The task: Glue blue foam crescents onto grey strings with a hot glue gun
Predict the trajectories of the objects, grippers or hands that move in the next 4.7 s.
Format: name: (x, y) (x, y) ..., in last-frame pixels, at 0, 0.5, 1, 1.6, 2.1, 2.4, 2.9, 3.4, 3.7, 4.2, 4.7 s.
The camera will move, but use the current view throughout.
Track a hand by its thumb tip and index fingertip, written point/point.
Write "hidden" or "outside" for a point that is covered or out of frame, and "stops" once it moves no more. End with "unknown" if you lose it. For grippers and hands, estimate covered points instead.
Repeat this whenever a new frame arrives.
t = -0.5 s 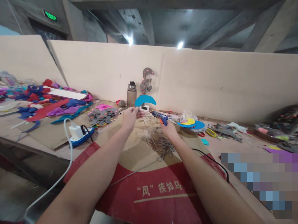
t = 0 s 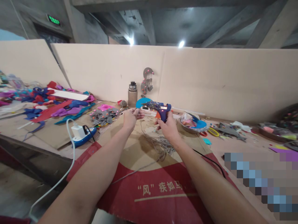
blue foam crescent: (143, 101) (150, 104) (151, 104) (149, 104) (152, 103) (159, 104) (161, 108) (164, 108) (165, 107) (162, 113) (156, 107)
blue hot glue gun: (161, 109) (161, 112) (160, 112) (161, 112) (159, 118) (156, 124) (158, 127) stops
grey string: (142, 126) (143, 128) (143, 129) (142, 128) (143, 127) (146, 130) (151, 133) (152, 132) (152, 132) (153, 136) hidden
left hand: (140, 108)/(140, 112) (144, 112)/(145, 115) (146, 111)/(146, 115) (145, 111)/(145, 113) (145, 109)/(146, 113) (151, 112)/(151, 115) (151, 113)/(152, 114) (156, 114)/(155, 117) (156, 115)/(156, 118) (158, 121)/(156, 124) (160, 122)/(160, 125)
right hand: (158, 119)/(161, 112) (158, 120)/(160, 109) (159, 121)/(160, 111) (161, 120)/(163, 110) (158, 124)/(159, 122) (158, 127)/(159, 124) (153, 115)/(155, 114) (159, 113)/(157, 115) (159, 114)/(158, 115) (158, 119)/(156, 115) (158, 119)/(161, 117)

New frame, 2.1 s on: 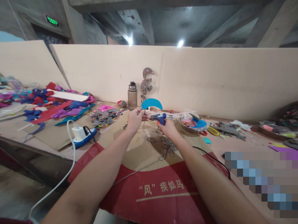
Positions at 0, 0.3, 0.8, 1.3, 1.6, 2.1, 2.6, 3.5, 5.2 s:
blue foam crescent: (152, 103) (159, 104) (161, 108) (164, 108) (165, 107) (162, 113) (156, 107) (154, 108) (151, 102)
blue hot glue gun: (160, 118) (156, 124) (159, 127) (159, 127) (159, 127) (159, 127) (159, 127) (159, 127) hidden
grey string: (143, 128) (146, 130) (152, 133) (152, 132) (152, 132) (154, 136) hidden hidden (151, 131)
left hand: (145, 110)/(146, 113) (152, 112)/(151, 115) (151, 114)/(152, 114) (156, 114)/(155, 117) (156, 115)/(156, 118) (158, 121)/(157, 124) (160, 122)/(160, 125) (156, 117)/(157, 122) (158, 112)/(156, 117)
right hand: (158, 124)/(160, 122) (158, 127)/(159, 124) (153, 115)/(155, 114) (159, 113)/(158, 115) (160, 114)/(159, 115) (158, 119)/(157, 115) (159, 119)/(161, 117) (159, 120)/(161, 121) unknown

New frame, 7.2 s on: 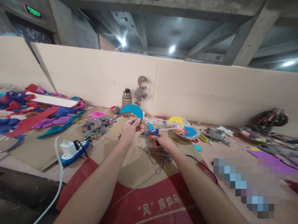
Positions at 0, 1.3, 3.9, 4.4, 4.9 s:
second blue foam crescent: (150, 126) (155, 116) (198, 128) stops
right hand: (152, 136)/(153, 138) (157, 114)/(158, 113) unknown

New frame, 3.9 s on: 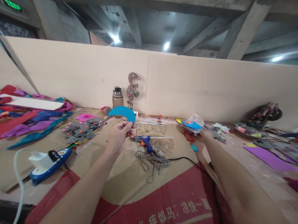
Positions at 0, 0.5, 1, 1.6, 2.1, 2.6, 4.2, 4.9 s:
blue hot glue gun: (146, 142) (146, 142) (146, 142) (151, 126) (157, 126) hidden (149, 129) (152, 127)

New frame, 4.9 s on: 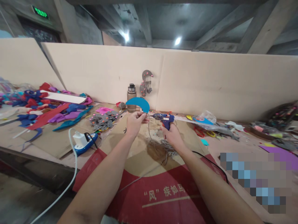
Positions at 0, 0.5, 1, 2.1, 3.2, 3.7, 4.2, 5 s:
blue foam crescent: (140, 102) (150, 106) (153, 108) (154, 108) (168, 120) (167, 117) (166, 116) (158, 110)
blue hot glue gun: (165, 119) (163, 127) hidden hidden (169, 137) (169, 137) (167, 134) (164, 131)
grey string: (149, 128) (152, 133) (154, 134) (158, 135) hidden hidden hidden (153, 132)
left hand: (147, 113)/(146, 115) (155, 119)/(155, 122) (156, 121)/(156, 122) (160, 121)/(158, 125) (162, 130)/(160, 135) (166, 127)/(165, 129) (159, 123)/(159, 125) (151, 118)/(151, 120)
right hand: (161, 127)/(162, 126) (161, 130)/(165, 132) (157, 122)/(160, 119) (162, 121)/(163, 125) (166, 127)/(165, 125) (164, 121)/(168, 125) (162, 124)/(161, 126) (166, 128)/(167, 131)

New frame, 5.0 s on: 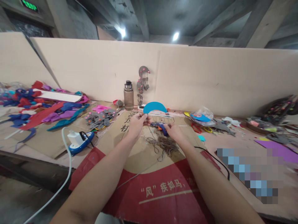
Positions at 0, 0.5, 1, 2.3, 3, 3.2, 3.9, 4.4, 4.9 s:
blue foam crescent: (155, 106) (151, 105) (146, 104) (149, 106) (147, 104) (144, 102) (159, 106) (164, 110) (155, 105)
blue hot glue gun: (162, 128) (170, 116) (174, 108) (158, 115) (160, 114) (163, 115) (157, 127) stops
grey string: (150, 129) (148, 127) (145, 126) (147, 129) (145, 127) (144, 128) (148, 131) (149, 135) (147, 130)
left hand: (148, 115)/(148, 117) (145, 112)/(144, 116) (140, 112)/(141, 115) (144, 114)/(145, 117) (142, 111)/(142, 114) (139, 111)/(140, 113) (151, 115)/(152, 118) (155, 118)/(155, 121) (148, 114)/(148, 117)
right hand: (163, 125)/(165, 128) (167, 122)/(167, 121) (169, 115)/(171, 113) (158, 122)/(158, 113) (159, 121)/(159, 113) (161, 122)/(161, 119) (159, 117)/(157, 118) (159, 118)/(158, 120) (156, 123)/(158, 125)

